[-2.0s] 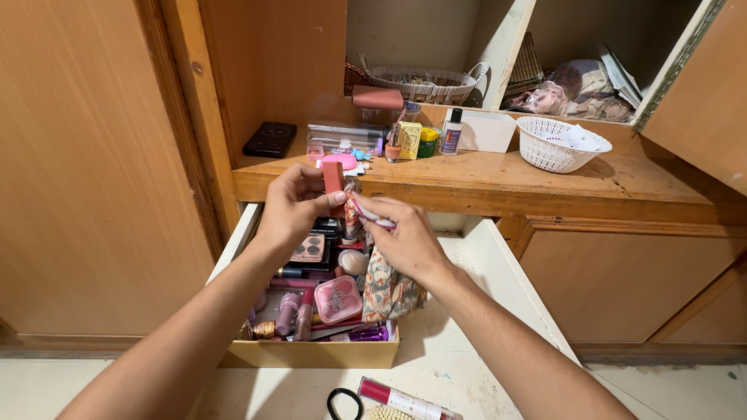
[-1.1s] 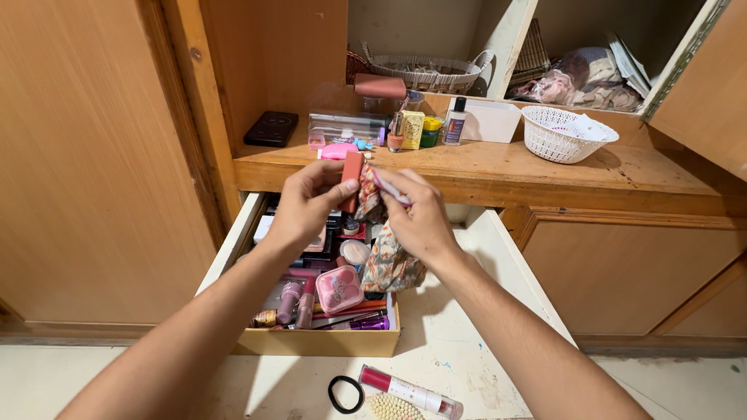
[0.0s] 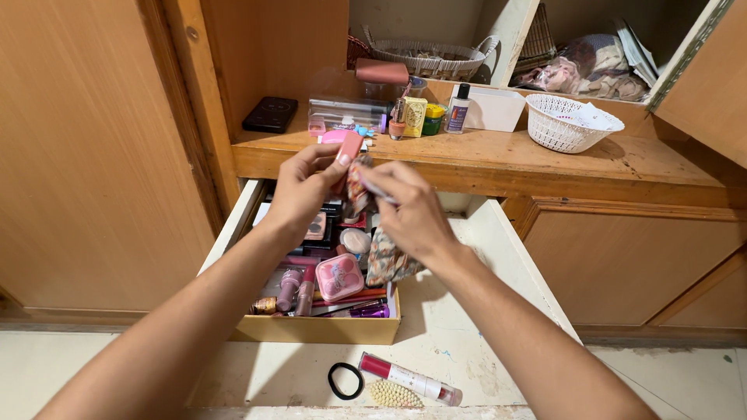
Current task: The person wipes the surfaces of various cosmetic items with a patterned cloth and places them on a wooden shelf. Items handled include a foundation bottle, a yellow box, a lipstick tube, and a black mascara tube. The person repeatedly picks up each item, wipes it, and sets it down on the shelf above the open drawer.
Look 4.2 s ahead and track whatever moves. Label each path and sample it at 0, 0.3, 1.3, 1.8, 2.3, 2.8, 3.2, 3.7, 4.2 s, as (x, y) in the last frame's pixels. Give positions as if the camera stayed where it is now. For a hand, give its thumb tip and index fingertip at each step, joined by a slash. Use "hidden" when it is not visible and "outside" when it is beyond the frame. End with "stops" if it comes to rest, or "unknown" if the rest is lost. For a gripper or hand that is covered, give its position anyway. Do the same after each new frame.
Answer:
coral rectangular lipstick tube: (347, 157) (356, 166) (349, 174) (346, 165) (350, 179) (353, 180) (349, 171) (343, 179) (348, 180)
patterned cloth: (385, 243) (395, 238) (393, 246) (388, 254) (400, 246) (407, 243) (390, 259) (398, 256) (403, 249)
left hand: (345, 160)/(350, 149) (357, 168)/(363, 155) (338, 170)/(355, 155) (332, 165)/(346, 152) (339, 176)/(355, 158) (340, 183)/(356, 161) (332, 181)/(351, 160) (337, 191)/(357, 165) (355, 197)/(361, 168)
right hand: (378, 193)/(356, 170) (393, 184)/(377, 159) (386, 194)/(357, 174) (378, 207)/(340, 188) (397, 198)/(364, 176) (404, 193)/(378, 165) (379, 209)/(346, 192) (386, 206)/(355, 183) (400, 199)/(374, 170)

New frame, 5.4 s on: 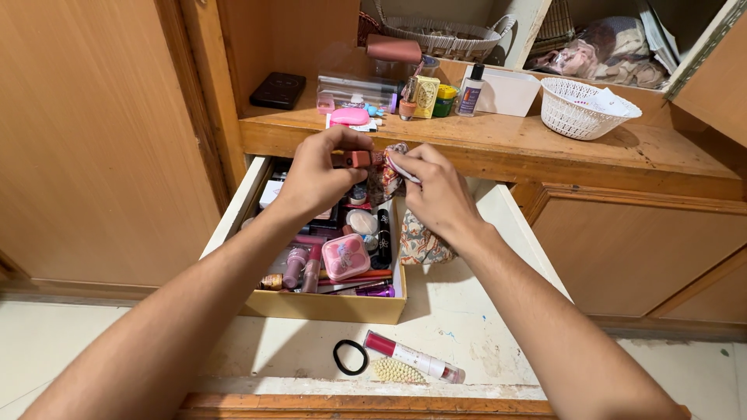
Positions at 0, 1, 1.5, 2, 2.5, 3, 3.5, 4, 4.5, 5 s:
coral rectangular lipstick tube: (358, 159) (354, 155) (359, 150) (360, 154) (362, 156) (356, 150) (366, 152) (364, 150) (340, 128) (358, 152)
patterned cloth: (417, 233) (404, 239) (406, 235) (407, 233) (414, 232) (410, 231) (393, 221) (389, 216) (381, 228) (396, 210)
left hand: (363, 175)/(367, 147) (364, 167)/(363, 150) (358, 162)/(347, 130) (355, 166)/(356, 121) (355, 171)/(365, 120) (353, 165)/(362, 123) (359, 169)/(365, 137) (355, 172)/(367, 132) (349, 142)/(335, 104) (363, 163)/(349, 137)
right hand: (413, 180)/(389, 151) (395, 187)/(369, 157) (401, 180)/(372, 155) (403, 180)/(380, 154) (411, 180)/(393, 158) (403, 176)/(383, 155) (397, 162)/(388, 134) (395, 160)/(386, 130) (370, 163)/(366, 147) (392, 150)/(388, 146)

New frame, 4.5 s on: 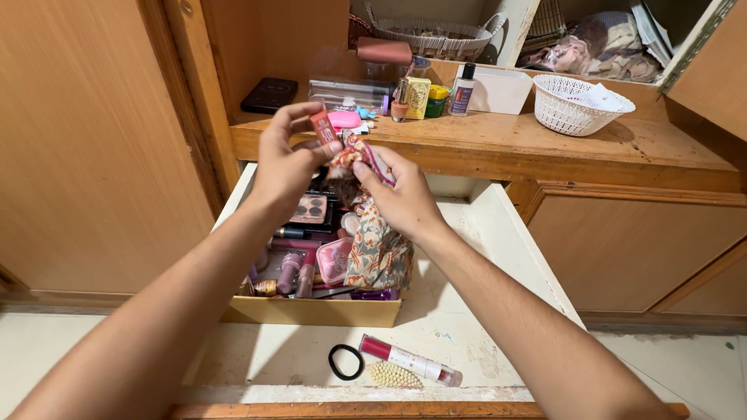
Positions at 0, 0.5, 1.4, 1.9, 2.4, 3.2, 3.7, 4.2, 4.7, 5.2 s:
coral rectangular lipstick tube: (327, 133) (347, 156) (341, 154) (351, 163) (364, 134) (413, 105) stops
patterned cloth: (375, 231) (389, 213) (417, 220) (432, 258) stops
left hand: (336, 146)/(320, 109) (352, 168)/(337, 141) (350, 160)/(333, 140) (360, 175)/(352, 162) (368, 151)/(349, 119) (403, 120)/(405, 97) (398, 117)/(404, 106) (398, 119)/(404, 116) (400, 127)/(406, 125) (342, 142)/(352, 137)
right hand: (357, 168)/(354, 151) (379, 154)/(376, 150) (402, 169)/(415, 148) (381, 184)/(388, 159) (380, 162)/(380, 138) (412, 122)/(418, 111) (411, 116)/(419, 109) (412, 121)/(418, 114) (414, 130)/(421, 111) (418, 150)/(428, 127)

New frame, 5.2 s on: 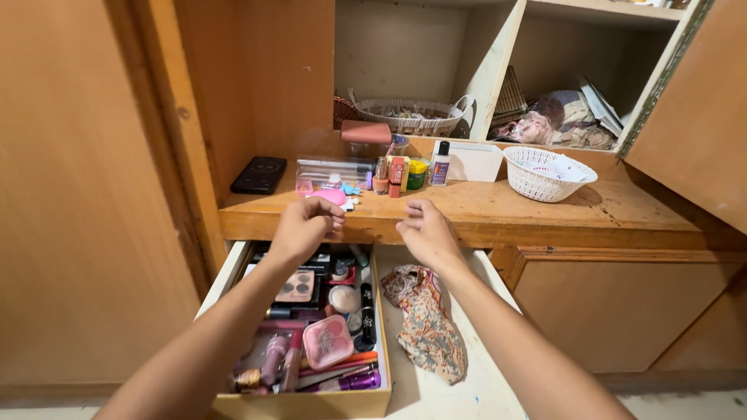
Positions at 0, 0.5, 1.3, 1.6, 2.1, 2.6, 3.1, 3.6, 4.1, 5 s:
patterned cloth: (426, 320) (426, 320) (424, 342) (416, 312) (416, 312) (416, 312) (416, 312) (416, 312) (416, 312) (418, 334)
red and white lip gloss tube: outside outside outside outside outside outside (406, 409) (411, 357) (380, 263) (332, 234)
left hand: (330, 221)/(340, 216) (332, 294)/(337, 281) (360, 335)/(363, 320) (367, 361)/(369, 350) (343, 377)/(348, 365) (343, 375)/(348, 365) (347, 371)/(348, 363) (386, 302)/(368, 324) (369, 274)/(360, 278) (328, 239)/(315, 250)
right hand: (403, 225)/(411, 203) (400, 308)/(411, 275) (399, 318)/(403, 291) (403, 398)/(416, 374) outside/(425, 410) outside/(441, 417) outside/(419, 406) (412, 361)/(420, 352) (391, 272)/(389, 260) (429, 319)/(415, 295)

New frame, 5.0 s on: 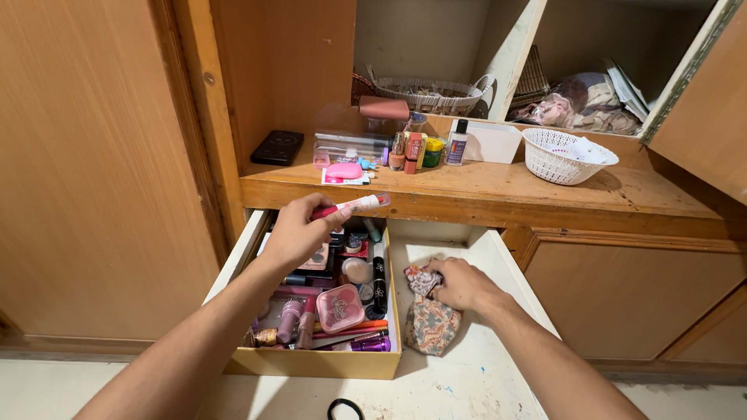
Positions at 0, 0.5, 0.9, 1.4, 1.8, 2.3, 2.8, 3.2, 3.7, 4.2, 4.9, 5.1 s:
patterned cloth: (430, 310) (408, 239) (397, 259) (398, 276) (396, 255) (401, 262) (409, 261) (403, 243) (393, 288) (390, 285) (400, 278) (398, 273)
red and white lip gloss tube: (351, 207) (352, 212) (366, 229) (372, 235) (365, 232) (371, 230) (375, 225) (391, 229) (370, 206) (369, 208) (357, 202) (363, 203)
left hand: (348, 211)/(334, 223) (353, 215)/(340, 225) (369, 229)/(361, 243) (376, 237)/(368, 242) (360, 215)/(359, 249) (363, 213)/(361, 235) (364, 212)/(356, 234) (380, 252)/(388, 245) (378, 219)/(375, 208) (371, 224)/(363, 176) (357, 208)/(348, 182) (363, 210)/(352, 189)
right hand: (442, 296)/(428, 272) (434, 225)/(431, 195) (408, 258)/(389, 209) (386, 264)/(385, 232) (420, 253)/(391, 214) (390, 243)/(395, 209) (403, 228)/(402, 209) (419, 202)/(414, 197) (379, 242)/(375, 223) (380, 238)/(375, 222) (396, 223)/(396, 221) (396, 219)/(397, 226)

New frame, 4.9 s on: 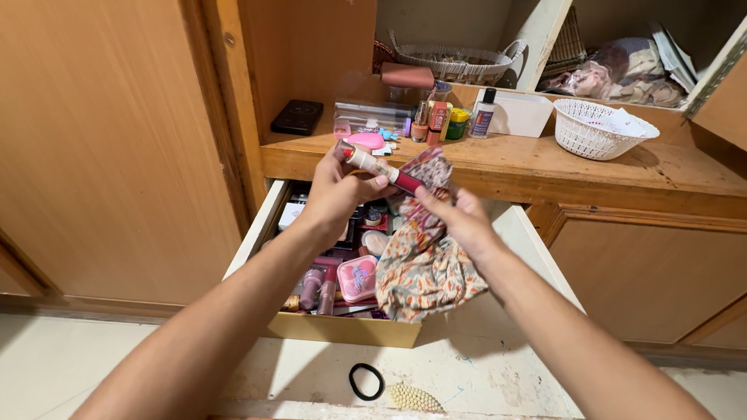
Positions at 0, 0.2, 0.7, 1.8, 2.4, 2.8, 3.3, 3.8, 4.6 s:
patterned cloth: (423, 247) (420, 243) (424, 233) (415, 242) (422, 238) (409, 245) (444, 258) (452, 270) (452, 270)
red and white lip gloss tube: (382, 169) (388, 170) (404, 179) (399, 173) (406, 178) (409, 182) (412, 187) (439, 169) (506, 136)
left hand: (381, 175)/(372, 149) (388, 177)/(376, 155) (404, 195)/(390, 189) (398, 168)/(388, 186) (398, 166)/(388, 185) (403, 173)/(390, 182) (409, 188)/(396, 183) (419, 181)/(414, 162) (486, 137)/(473, 123)
right hand: (421, 192)/(419, 191) (420, 188)/(419, 196) (440, 177)/(439, 176) (435, 213)/(418, 167) (447, 209)/(428, 165) (430, 219)/(400, 188) (446, 218)/(451, 176) (478, 170)/(476, 159) (541, 150)/(541, 135)

